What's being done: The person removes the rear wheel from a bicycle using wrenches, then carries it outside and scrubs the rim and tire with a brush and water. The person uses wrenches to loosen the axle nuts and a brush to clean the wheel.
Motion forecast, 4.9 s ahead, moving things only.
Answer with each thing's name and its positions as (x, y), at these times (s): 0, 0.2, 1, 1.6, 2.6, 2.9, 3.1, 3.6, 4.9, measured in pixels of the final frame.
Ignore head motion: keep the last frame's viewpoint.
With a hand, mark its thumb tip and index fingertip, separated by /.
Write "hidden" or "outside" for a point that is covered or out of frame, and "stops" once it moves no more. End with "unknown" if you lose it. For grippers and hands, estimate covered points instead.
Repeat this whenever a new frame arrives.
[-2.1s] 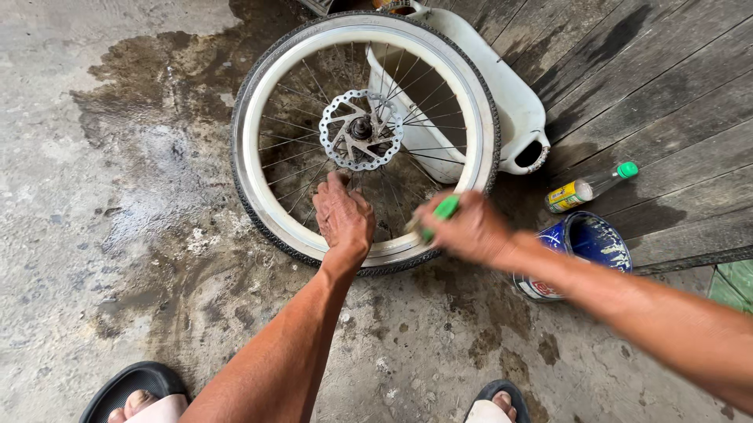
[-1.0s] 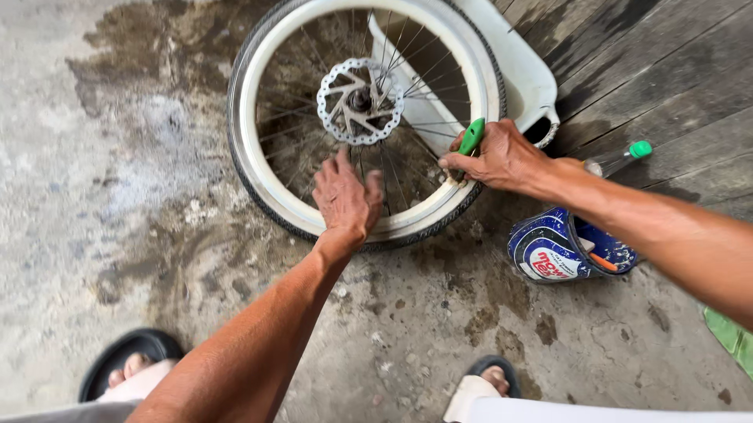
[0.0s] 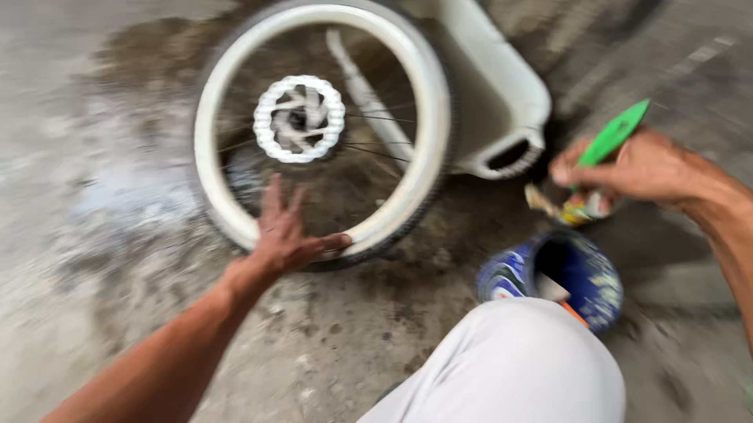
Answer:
green-handled brush: (588, 156) (571, 245) (384, 194) (421, 147) (499, 67) (455, 101) (374, 206) (314, 226) (257, 182)
left hand: (351, 246)/(307, 179) (354, 241)/(307, 179) (361, 237)/(321, 181) (360, 241)/(331, 202) (309, 208)/(299, 188) (307, 205)/(299, 176) (307, 205)/(301, 176) (241, 208)/(231, 191) (242, 203)/(230, 190)
right hand: (554, 178)/(557, 181) (561, 254)/(569, 252) (375, 214)/(387, 211) (417, 160)/(430, 175) (481, 76)/(493, 83) (443, 120)/(460, 139) (361, 220)/(384, 224) (301, 248)/(303, 235) (232, 191)/(244, 183)

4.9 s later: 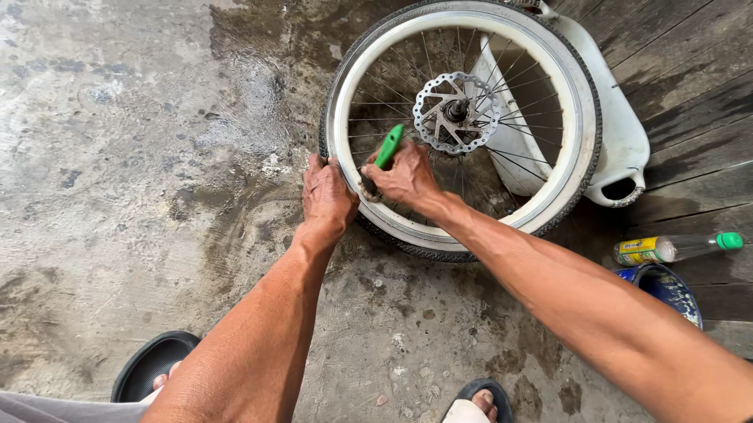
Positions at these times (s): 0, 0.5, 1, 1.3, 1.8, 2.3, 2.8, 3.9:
green-handled brush: (382, 160) (377, 164) (402, 179) (431, 192) (377, 158) (478, 202) (585, 132) (388, 179)
left hand: (346, 176)/(335, 160) (355, 190)/(338, 168) (354, 189)/(343, 171) (358, 190)/(342, 172) (355, 185)/(343, 178) (362, 193)/(342, 172) stops
right hand: (359, 162)/(367, 157) (359, 167)/(375, 171) (386, 190)/(402, 188) (412, 205)/(419, 200) (355, 157)/(372, 166) (465, 217)/(471, 207) (568, 153)/(570, 146) (379, 185)/(389, 185)

